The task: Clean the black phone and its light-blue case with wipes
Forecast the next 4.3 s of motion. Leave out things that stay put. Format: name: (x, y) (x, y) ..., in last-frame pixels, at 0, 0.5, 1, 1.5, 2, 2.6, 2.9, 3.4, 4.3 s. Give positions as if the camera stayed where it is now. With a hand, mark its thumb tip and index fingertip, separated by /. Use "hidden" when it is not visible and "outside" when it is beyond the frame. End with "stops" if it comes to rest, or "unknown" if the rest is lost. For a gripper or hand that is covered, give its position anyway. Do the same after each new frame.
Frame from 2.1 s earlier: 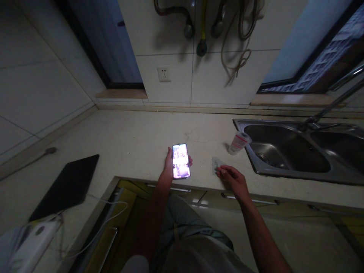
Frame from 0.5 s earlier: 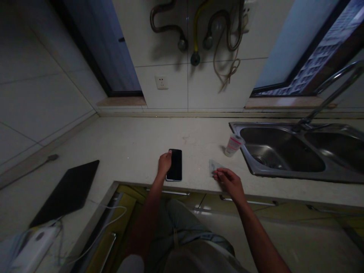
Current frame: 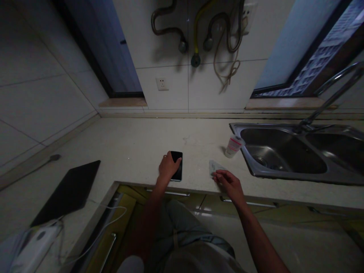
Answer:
small white wipe: (216, 168) (216, 168) (216, 168) (216, 168) (216, 168) (213, 170) (209, 164) (202, 162) (213, 162)
white and pink squeeze tube: (234, 147) (234, 147) (234, 147) (234, 147) (234, 147) (234, 147) (234, 147) (234, 147) (225, 150)
left hand: (179, 158)/(171, 153) (180, 161)/(172, 155) (183, 165)/(173, 152) (183, 164)/(169, 154) (183, 163)/(168, 153) (205, 173)/(200, 162) (207, 167)/(199, 160) (201, 158)/(202, 157) (209, 151)/(213, 151)
right hand: (218, 175)/(217, 173) (218, 175)/(217, 173) (217, 176)/(216, 174) (217, 177)/(216, 174) (219, 177)/(216, 175) (218, 173)/(215, 173) (218, 162)/(214, 162) (244, 156)/(244, 149) (222, 150)/(221, 146)

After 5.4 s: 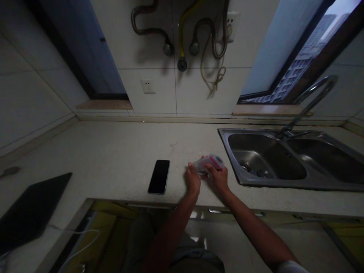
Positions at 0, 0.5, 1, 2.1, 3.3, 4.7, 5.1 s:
white and pink squeeze tube: (208, 164) (218, 160) (226, 156) (215, 158) (212, 163) (206, 164) (210, 163)
left hand: (192, 162)/(201, 168) (191, 161)/(196, 162) (185, 161)/(192, 159) (188, 162)/(192, 160) (187, 163)/(192, 159) (189, 163)/(194, 162) (190, 163)/(194, 162)
right hand: (206, 164)/(204, 159) (225, 156)/(220, 155) (225, 155)/(224, 150) (218, 157)/(217, 152) (206, 164)/(210, 157) (201, 166)/(204, 158) (208, 162)/(209, 157)

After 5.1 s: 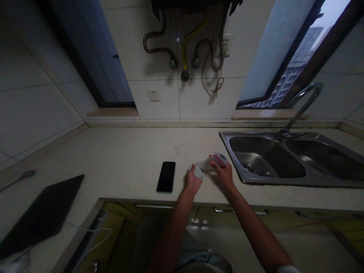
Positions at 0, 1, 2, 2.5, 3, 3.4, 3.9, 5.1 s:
black phone with white back: (166, 177) (166, 177) (166, 177) (166, 177) (168, 174) (167, 172) (172, 173) (175, 176)
small white wipe: (198, 171) (209, 172) stops
white and pink squeeze tube: (214, 162) (221, 159) stops
left hand: (194, 164)/(198, 163) (204, 178)/(205, 168) (168, 175)/(169, 172) (167, 175)/(168, 172) (174, 176)/(162, 166) (174, 170)/(156, 161) (179, 169)/(163, 162) (180, 169)/(168, 163)
right hand: (211, 161)/(212, 157) (224, 168)/(228, 161) (192, 182)/(190, 182) (192, 182)/(190, 182) (192, 182)/(190, 182) (192, 183)/(191, 182) (184, 193)/(182, 181) (186, 191)/(183, 183)

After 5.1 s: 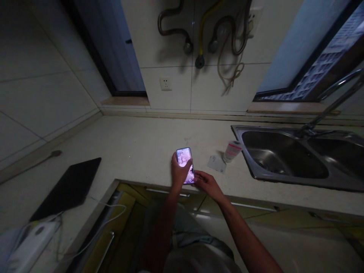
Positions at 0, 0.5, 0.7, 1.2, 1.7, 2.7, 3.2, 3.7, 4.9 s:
left hand: (189, 159)/(178, 152) (180, 159)/(178, 158) unknown
right hand: (194, 180)/(191, 173) (193, 181)/(191, 174) (193, 181)/(190, 174) (196, 182)/(192, 175) (197, 183)/(194, 175) (196, 181)/(194, 174) (196, 180)/(192, 170) (197, 176)/(195, 170) (200, 169)/(193, 166)

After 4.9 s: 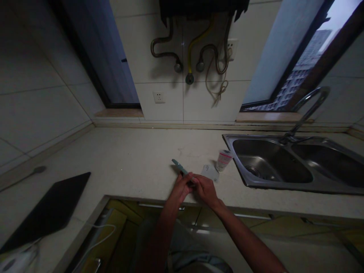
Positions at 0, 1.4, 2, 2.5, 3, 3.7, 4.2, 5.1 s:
black phone with white back: (182, 172) (186, 170) (183, 173) (181, 174) (168, 164) (164, 169) stops
light-blue phone case: (181, 169) (186, 167) (184, 171) (193, 164) (199, 166) (190, 172) stops
left hand: (192, 174)/(189, 173) (194, 178)/(191, 171) (190, 183)/(190, 177) (180, 188)/(187, 173) (172, 169)/(166, 163) (169, 173)/(159, 166) (170, 174)/(162, 166) (169, 175)/(164, 168)
right hand: (193, 179)/(186, 176) (197, 179)/(191, 176) (193, 181)/(187, 177) (202, 171)/(199, 168) (210, 171)/(211, 168) (199, 181)/(198, 175) (201, 182)/(199, 177) (238, 168)/(237, 166)

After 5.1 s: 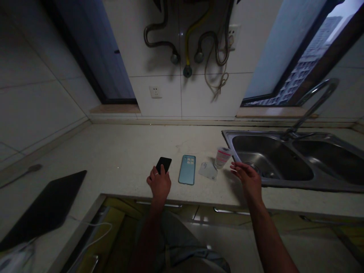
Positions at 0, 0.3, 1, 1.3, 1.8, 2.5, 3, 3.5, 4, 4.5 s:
small white wipe: (208, 171) (208, 171) (208, 171) hidden hidden hidden hidden (190, 195) (196, 187) (196, 182)
white and pink squeeze tube: (222, 158) (222, 158) (224, 162) (211, 170) (211, 170) (216, 175) (231, 169) (234, 170) (228, 173) (248, 168)
left hand: (166, 173)/(161, 166) (166, 173)/(162, 166) (193, 174)/(189, 164) (204, 175)/(198, 167) (193, 169)/(195, 166) (197, 166)/(200, 175) (196, 167)/(197, 176) (199, 170)/(198, 171) (197, 172)/(200, 173) (193, 173)/(194, 170)
right hand: (237, 167)/(235, 164) (230, 162)/(240, 155) (221, 162)/(219, 159) (212, 171)/(209, 167) (210, 171)/(211, 165) (212, 175)/(213, 169) (236, 168)/(233, 166) (234, 168)/(236, 165) (234, 171)/(232, 167) (241, 166)/(244, 163)

